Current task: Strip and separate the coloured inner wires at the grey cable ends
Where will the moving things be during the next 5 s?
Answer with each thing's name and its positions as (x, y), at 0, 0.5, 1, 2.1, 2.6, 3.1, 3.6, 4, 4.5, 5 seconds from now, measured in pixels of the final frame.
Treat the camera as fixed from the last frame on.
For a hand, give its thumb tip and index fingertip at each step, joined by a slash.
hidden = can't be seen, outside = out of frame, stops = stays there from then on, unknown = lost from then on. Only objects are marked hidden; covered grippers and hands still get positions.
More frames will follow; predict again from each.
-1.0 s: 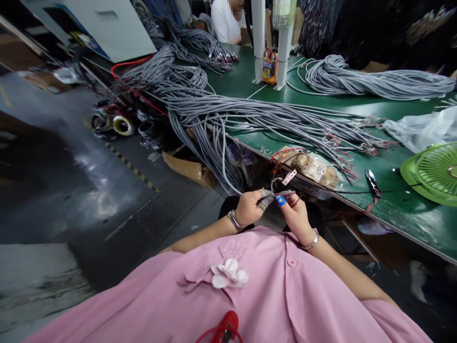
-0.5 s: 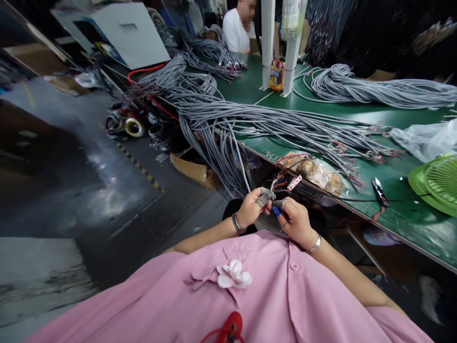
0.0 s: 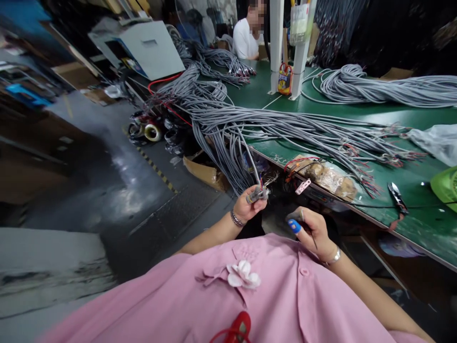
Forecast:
grey cable with coloured inner wires: (258, 186) (258, 191) (253, 190) (257, 207) (262, 190) (270, 188) (271, 192) (261, 206) (261, 205) (266, 190)
left hand: (260, 194)/(263, 199) (257, 201)/(261, 205) (261, 198)/(266, 199) (268, 237)/(269, 236) (284, 201)/(284, 201) (294, 196)/(291, 198) (294, 202)/(290, 205) (282, 219)/(280, 220) (281, 225)/(279, 224) (294, 196)/(289, 199)
right hand: (293, 225)/(290, 227) (273, 208)/(272, 208) (275, 233)/(278, 237) (302, 209)/(298, 209) (317, 188)/(302, 199) (310, 180)/(304, 189) (312, 180)/(304, 192) (291, 215)/(291, 210) (310, 200)/(312, 200) (310, 182)/(301, 191)

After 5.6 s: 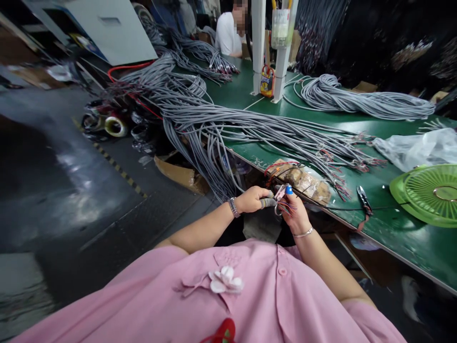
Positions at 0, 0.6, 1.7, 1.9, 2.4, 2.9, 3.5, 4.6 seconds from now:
grey cable with coloured inner wires: (250, 196) (245, 203) (249, 204) (248, 205) (234, 209) (238, 212) (235, 204) (232, 210)
left hand: (276, 204)/(269, 207) (268, 219)/(264, 221) (271, 214)/(269, 215) (270, 215)/(267, 217) (255, 211)/(253, 214) (263, 214)/(262, 215) (256, 202)/(257, 206) (256, 236)/(255, 230)
right hand: (289, 186)/(284, 195) (295, 192)/(284, 199) (287, 185)/(281, 192) (290, 186)/(280, 194) (273, 228)/(270, 206) (265, 213)/(267, 211) (263, 227)/(264, 229) (277, 231)/(275, 237)

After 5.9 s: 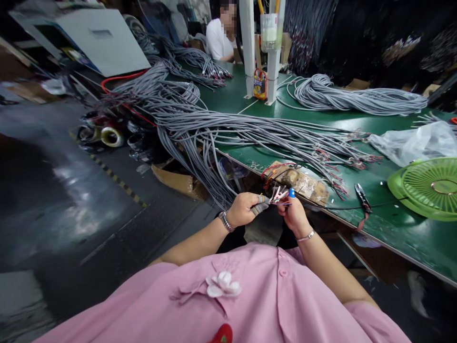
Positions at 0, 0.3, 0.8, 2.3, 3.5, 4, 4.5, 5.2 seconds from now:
grey cable with coloured inner wires: (243, 202) (245, 204) (239, 214) hidden hidden hidden hidden hidden
pair of grey cables with coloured inner wires: hidden hidden hidden hidden (281, 177) (248, 221) (237, 222) (232, 228)
left hand: (267, 206)/(268, 205) (269, 209)/(270, 208) (261, 223)/(261, 222) (256, 144)/(247, 136) (305, 207)/(306, 201) (273, 261)/(271, 253) (258, 263)/(257, 258) (251, 240)/(257, 226)
right hand: (287, 189)/(281, 199) (285, 187)/(280, 196) (289, 194)/(277, 202) (309, 190)/(306, 190) (309, 193)/(305, 188) (305, 192)/(310, 198) (256, 232)/(239, 231) (258, 239)/(262, 237)

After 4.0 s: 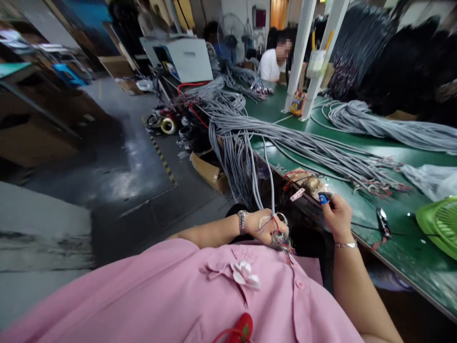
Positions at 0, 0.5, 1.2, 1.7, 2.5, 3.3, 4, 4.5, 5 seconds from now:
pair of grey cables with coloured inner wires: (266, 209) (257, 207) (252, 210) (249, 208) (254, 194) (255, 195) (257, 201) stops
left hand: (281, 248)/(281, 242) (267, 246)/(267, 243) (265, 226)/(273, 216) (263, 219)/(268, 217) (263, 203)/(261, 208) (269, 213)/(261, 216) (269, 224)/(270, 223) stops
right hand: (323, 199)/(326, 206) (272, 218)/(258, 212) (273, 224)/(275, 226) unknown

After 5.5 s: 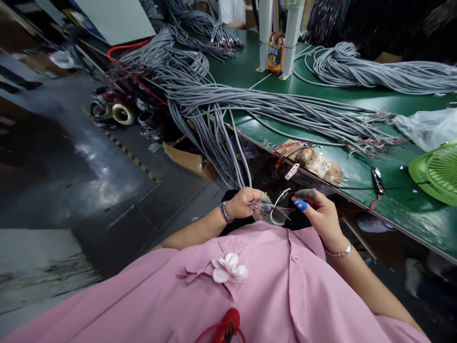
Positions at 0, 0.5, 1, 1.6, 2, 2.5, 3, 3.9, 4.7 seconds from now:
pair of grey cables with coloured inner wires: (248, 191) (248, 189) (256, 177) (258, 178) (257, 179) (252, 185) (255, 177) (258, 180) (253, 190)
left hand: (268, 211)/(269, 208) (268, 211)/(268, 209) (283, 182)/(281, 183) (286, 187)/(282, 186) (281, 194)/(279, 193) (273, 203)/(272, 202) (281, 185)/(278, 183) (281, 191)/(279, 192) (273, 205)/(268, 196)
right hand: (297, 204)/(298, 196) (301, 187)/(300, 183) (299, 170)/(292, 180) (301, 163)/(294, 175) (303, 168)/(294, 176) (305, 172)/(294, 180) (301, 171)/(293, 180) (302, 165)/(292, 176) (272, 205)/(273, 202)

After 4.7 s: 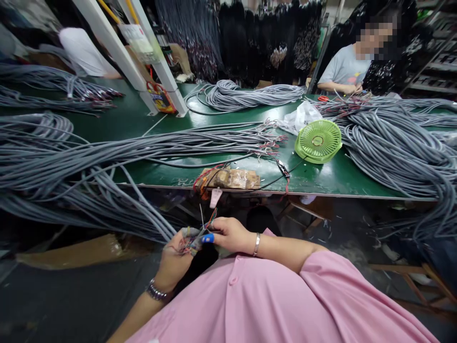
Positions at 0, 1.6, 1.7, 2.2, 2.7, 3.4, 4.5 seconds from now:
pair of grey cables with coloured inner wires: (174, 240) (148, 241) (149, 240) (168, 226) (170, 233) (169, 243) (174, 225)
left hand: (205, 240)/(199, 234) (192, 239)/(196, 235) (191, 233)/(195, 229) (204, 217)/(207, 214) (207, 232)/(207, 233) (202, 251)/(203, 251) (210, 219)/(211, 219)
right hand: (203, 242)/(206, 236) (242, 200)/(243, 206) (241, 199)/(241, 207) (217, 189)/(221, 199) (219, 199)/(224, 219) (222, 212)/(228, 215) (214, 187)/(214, 197)

